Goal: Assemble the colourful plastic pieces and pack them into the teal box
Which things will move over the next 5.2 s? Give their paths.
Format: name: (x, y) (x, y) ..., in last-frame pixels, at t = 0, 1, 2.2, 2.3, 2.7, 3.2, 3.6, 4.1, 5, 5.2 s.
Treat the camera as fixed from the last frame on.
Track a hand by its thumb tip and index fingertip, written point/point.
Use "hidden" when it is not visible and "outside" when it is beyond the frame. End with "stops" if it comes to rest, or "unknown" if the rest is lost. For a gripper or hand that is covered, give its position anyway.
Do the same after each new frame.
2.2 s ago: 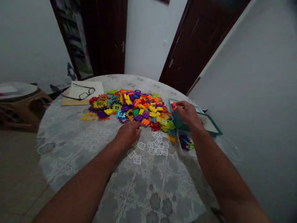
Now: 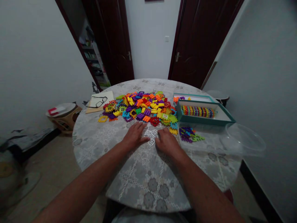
bunch of white square window pieces: hidden (154, 137) (160, 132) (159, 132) (154, 134) (159, 131) (155, 134) (154, 134) (155, 133) (153, 135)
left hand: (149, 139)/(147, 125) (151, 142)/(154, 136) (149, 138)/(148, 140) (150, 139)/(148, 140) (148, 135)/(147, 138) (148, 139)/(147, 140) (148, 141)/(148, 143) (148, 140)/(149, 141) (147, 139)/(150, 138) (147, 138)/(150, 136)
right hand: (157, 138)/(158, 136) (156, 140)/(153, 139) (160, 133)/(159, 134) (159, 133)/(157, 133) (154, 135)/(154, 135) (158, 131)/(156, 130) (157, 133)/(157, 133) (155, 132)/(156, 129) (158, 132)/(159, 133) (155, 137)/(156, 137)

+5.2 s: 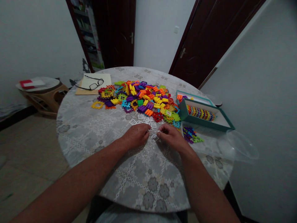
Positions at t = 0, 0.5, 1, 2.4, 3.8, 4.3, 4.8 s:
bunch of white square window pieces: (155, 131) (153, 131) (151, 134) (155, 134) hidden (229, 149) (229, 149)
left hand: (148, 133)/(151, 132) (148, 133)/(151, 132) (145, 135)/(149, 133) (150, 136)/(154, 134) (135, 125)/(134, 118) (138, 128)/(139, 122) (139, 129)/(141, 123)
right hand: (158, 134)/(159, 134) (155, 136)/(156, 132) (157, 140)/(156, 137) (160, 138)/(156, 134) (237, 133)/(237, 127) (155, 128)/(154, 126) (153, 127)/(154, 122)

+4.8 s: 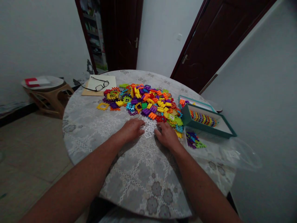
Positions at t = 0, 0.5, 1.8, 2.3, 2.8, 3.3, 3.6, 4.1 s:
left hand: (143, 131)/(145, 126) (143, 131)/(144, 131) (138, 136)/(142, 124) (137, 134)/(139, 127) (136, 132)/(142, 124) (141, 134)/(149, 128) stops
right hand: (156, 130)/(157, 126) (153, 134)/(153, 131) (157, 131)/(156, 131) (151, 139)/(148, 134) (150, 139)/(147, 131) stops

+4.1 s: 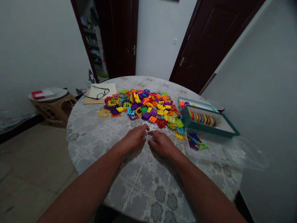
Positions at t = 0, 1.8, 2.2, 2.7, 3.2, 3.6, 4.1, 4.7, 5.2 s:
bunch of white square window pieces: (148, 135) (148, 131) (194, 121) (235, 154) stops
left hand: (143, 139)/(149, 132) (152, 136)/(152, 128) (149, 131)/(150, 128) (147, 131)/(148, 124) (150, 135)/(150, 125) (150, 135)/(150, 127) (148, 137)/(151, 128) (149, 139)/(152, 126) (144, 139)/(146, 132)
right hand: (150, 141)/(147, 134) (148, 136)/(148, 134) (191, 122)/(189, 123) (247, 143)/(253, 148) (212, 138)/(208, 135) (158, 135)/(154, 129) (156, 136)/(152, 133) (155, 137)/(151, 129) (158, 137)/(156, 137)

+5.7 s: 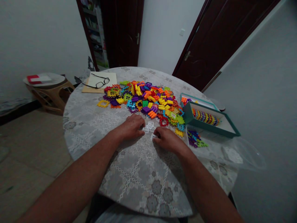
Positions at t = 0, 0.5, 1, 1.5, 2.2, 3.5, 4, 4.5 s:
bunch of white square window pieces: (149, 129) (150, 127) (151, 126) (152, 126) (151, 127) (156, 128) (155, 129) (155, 131)
left hand: (143, 132)/(144, 128) (146, 127)/(145, 128) (146, 127)/(148, 125) (148, 130)/(149, 125) (142, 129)/(143, 127) (150, 133)/(151, 130) stops
right hand: (155, 140)/(155, 138) (151, 132)/(152, 129) (154, 128)/(154, 129) (155, 130)/(153, 125) (155, 131)/(154, 129) (158, 133)/(157, 133) (158, 134)/(155, 132) (154, 135)/(153, 134)

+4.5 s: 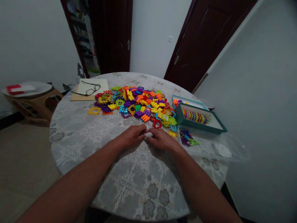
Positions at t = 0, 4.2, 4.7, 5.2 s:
bunch of white square window pieces: (148, 134) (228, 149) stops
left hand: (143, 137)/(145, 135) (142, 131)/(144, 127) (143, 131)/(145, 126) (145, 131)/(145, 125)

